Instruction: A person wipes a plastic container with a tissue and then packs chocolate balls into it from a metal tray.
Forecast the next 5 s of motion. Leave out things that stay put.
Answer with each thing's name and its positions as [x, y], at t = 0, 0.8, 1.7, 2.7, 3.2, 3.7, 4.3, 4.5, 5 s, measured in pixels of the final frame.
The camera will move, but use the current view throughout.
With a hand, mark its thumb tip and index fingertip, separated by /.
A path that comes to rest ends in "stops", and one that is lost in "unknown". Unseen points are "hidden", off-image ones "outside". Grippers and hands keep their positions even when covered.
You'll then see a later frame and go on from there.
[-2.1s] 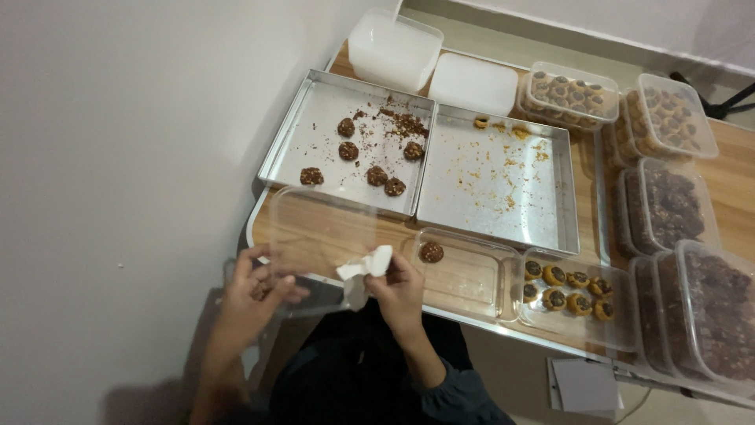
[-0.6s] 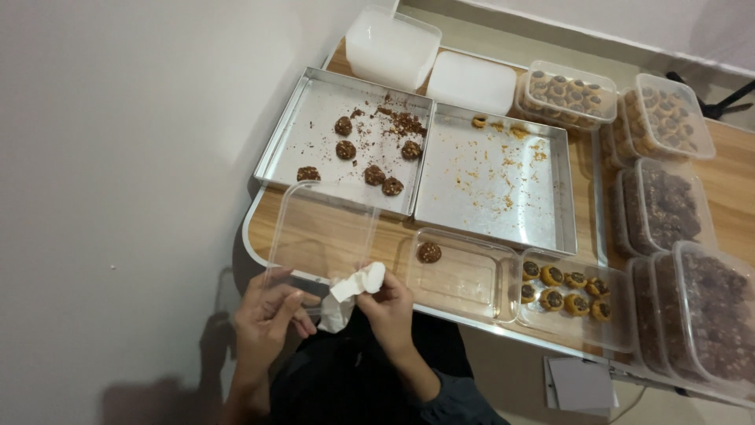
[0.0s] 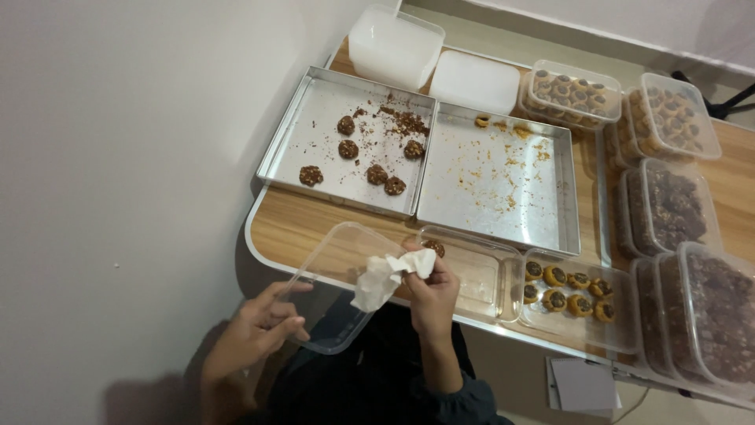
clear plastic lid: [342, 287] [316, 287] [308, 270] [306, 255] [297, 268] [328, 307] [321, 280] [324, 287] [307, 313]
white tissue: [387, 276] [378, 269] [374, 279] [377, 274] [359, 291] [368, 280] [357, 287] [361, 284] [369, 292]
left hand: [301, 319]/[312, 287] [361, 339]/[352, 284] [297, 299]/[312, 303] [314, 293]/[305, 290] [285, 305]/[284, 299] [302, 330]/[298, 328] [291, 286]/[298, 285] [293, 288]/[299, 290] [281, 307]/[294, 309]
right hand: [402, 268]/[407, 245] [387, 270]/[401, 251] [376, 280]/[384, 256] [386, 267]/[394, 248] [358, 292]/[363, 263] [371, 283]/[376, 256] [364, 288]/[369, 258] [370, 281]/[376, 253] [369, 292]/[374, 262]

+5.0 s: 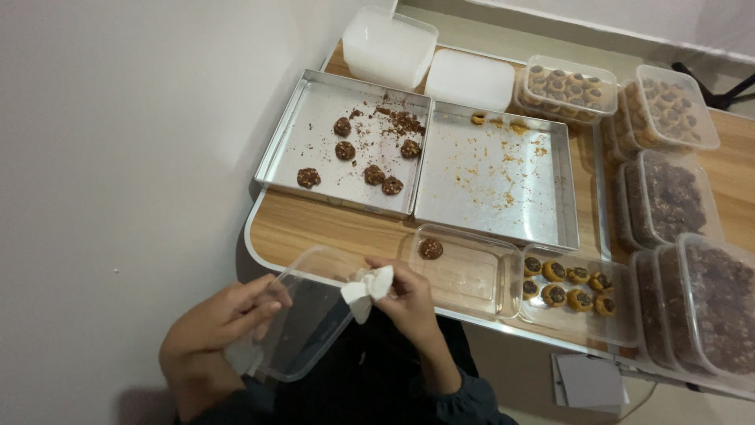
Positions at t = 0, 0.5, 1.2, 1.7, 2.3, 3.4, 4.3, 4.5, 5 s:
clear plastic lid: [303, 313] [285, 307] [300, 245] [301, 259] [300, 275] [323, 286] [299, 325] [298, 317] [309, 254]
white tissue: [366, 290] [355, 290] [358, 277] [377, 271] [361, 290] [371, 276] [353, 297] [359, 285] [371, 265]
left hand: [277, 307]/[290, 308] [262, 264]/[286, 268] [316, 277]/[312, 270] [312, 295]/[306, 293] [291, 307]/[290, 306] [283, 270]/[292, 266] [297, 297]/[295, 293] [286, 291]/[291, 284] [305, 324]/[277, 270]
right hand: [366, 290]/[370, 261] [358, 291]/[359, 263] [356, 282]/[371, 255] [381, 266]/[391, 242] [362, 290]/[368, 260] [376, 281]/[381, 251] [353, 296]/[349, 268] [364, 290]/[365, 258] [374, 272]/[389, 247]

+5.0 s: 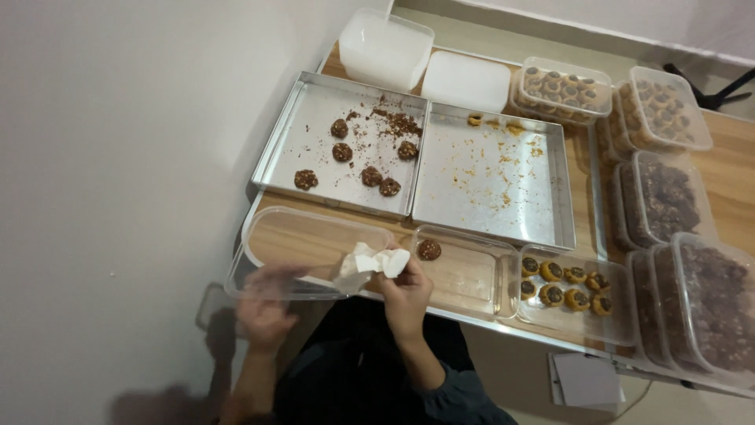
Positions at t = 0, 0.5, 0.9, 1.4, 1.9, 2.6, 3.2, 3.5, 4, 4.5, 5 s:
clear plastic lid: [309, 253] [306, 260] [301, 263] [338, 304] [344, 291] [269, 243] [289, 244] [302, 249] [317, 246] [333, 240] [333, 240]
white tissue: [372, 263] [378, 265] [367, 283] [378, 272] [374, 252] [334, 310] [373, 335] [384, 334] [383, 334] [355, 260] [353, 241]
left hand: [306, 322]/[277, 269] [312, 287]/[313, 280] [291, 286]/[286, 273] [321, 315]/[322, 306] [326, 310]/[329, 298] [272, 266]/[264, 264] [284, 267]/[270, 272] [292, 263]/[302, 259] [306, 271]/[293, 271] [288, 267]/[285, 293] [301, 271]/[303, 257]
right hand: [374, 270]/[389, 245] [383, 268]/[398, 239] [367, 284]/[376, 255] [379, 275]/[390, 245] [380, 278]/[367, 256] [343, 337]/[319, 331] [383, 306]/[377, 304] [393, 303]/[387, 301] [394, 302]/[386, 304] [370, 259]/[365, 236] [344, 261]/[328, 223]

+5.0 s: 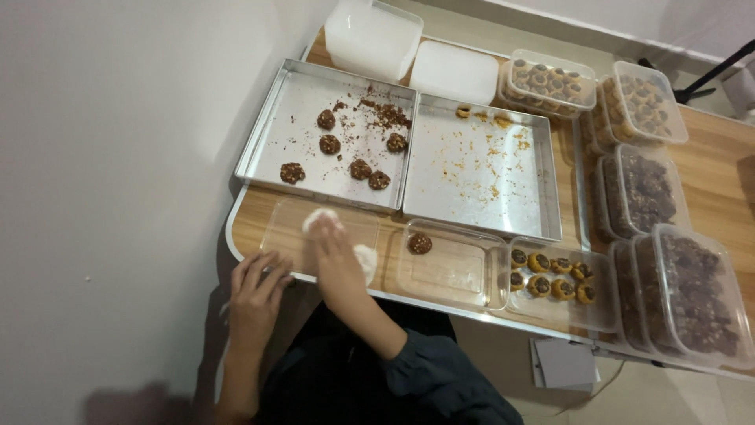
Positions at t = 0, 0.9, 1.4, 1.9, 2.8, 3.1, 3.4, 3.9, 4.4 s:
white tissue: [340, 242] [286, 270] [276, 289] [250, 239] [237, 235] stops
chocolate ball: [379, 181] [379, 181] [379, 181] [379, 181] [377, 181] [379, 179] [385, 178] [449, 243] [445, 252]
left hand: [287, 274]/[289, 261] [275, 274]/[270, 257] [289, 278]/[280, 254] [257, 211]/[236, 215] [293, 248]/[299, 238] [327, 244]/[338, 238] [318, 245]/[335, 238] stops
right hand: [330, 262]/[313, 224] [337, 302]/[297, 268] [301, 305]/[291, 260] [416, 259]/[410, 219] [376, 197]/[386, 172] [377, 193]/[386, 171] [381, 194]/[391, 176] [437, 257]/[447, 238] [442, 262]/[453, 247]

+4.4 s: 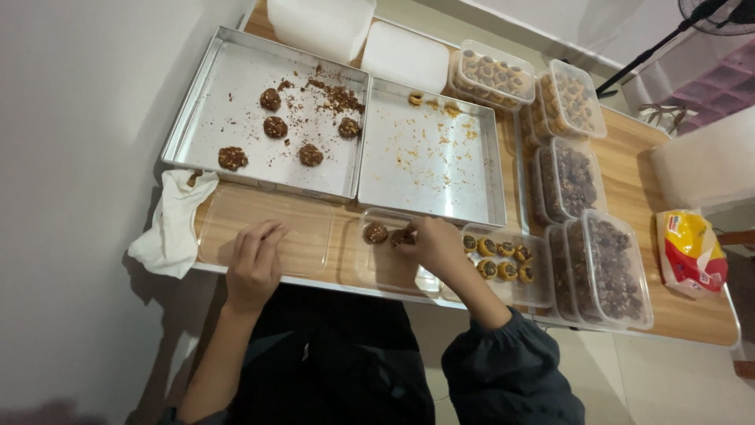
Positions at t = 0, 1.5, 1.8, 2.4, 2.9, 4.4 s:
left hand: [272, 234]/[287, 228] [271, 235]/[288, 235] [271, 234]/[288, 235] [269, 245]/[282, 234] [274, 283]/[280, 271] [282, 101]/[254, 96]
right hand: [400, 250]/[410, 234] [397, 248]/[412, 234] [396, 248]/[414, 233] [356, 343]/[348, 342] [361, 312]/[350, 325] [361, 314]/[340, 318]

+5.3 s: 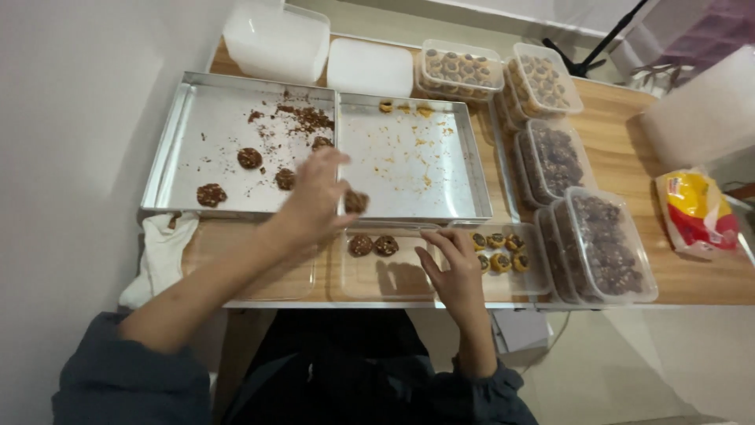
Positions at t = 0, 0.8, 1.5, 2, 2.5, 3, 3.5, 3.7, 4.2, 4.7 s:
chocolate ball: [355, 202] [403, 248] [412, 249] [409, 248] [401, 245] [398, 245] [398, 245] [398, 245] [398, 245] hidden
chocolate ball: [249, 158] [249, 158] [249, 158] [249, 158] [249, 158] [249, 158] [246, 159] [247, 156] [386, 213] [427, 249]
left hand: [356, 219]/[338, 204] [396, 261]/[393, 236] [398, 265]/[404, 240] [382, 253]/[394, 236] [375, 250]/[384, 232] [245, 144]/[255, 136] [221, 164]/[241, 154] [226, 159]/[234, 160] [394, 235]/[369, 225] [424, 257]/[424, 242]
right hand: [419, 248]/[422, 231] [404, 264]/[410, 241] [412, 266]/[419, 248] [411, 261]/[420, 247] [410, 255]/[410, 237] [451, 314]/[443, 305] [455, 309]/[449, 302] [458, 312]/[452, 302] [469, 312]/[461, 304] [482, 315]/[474, 309]

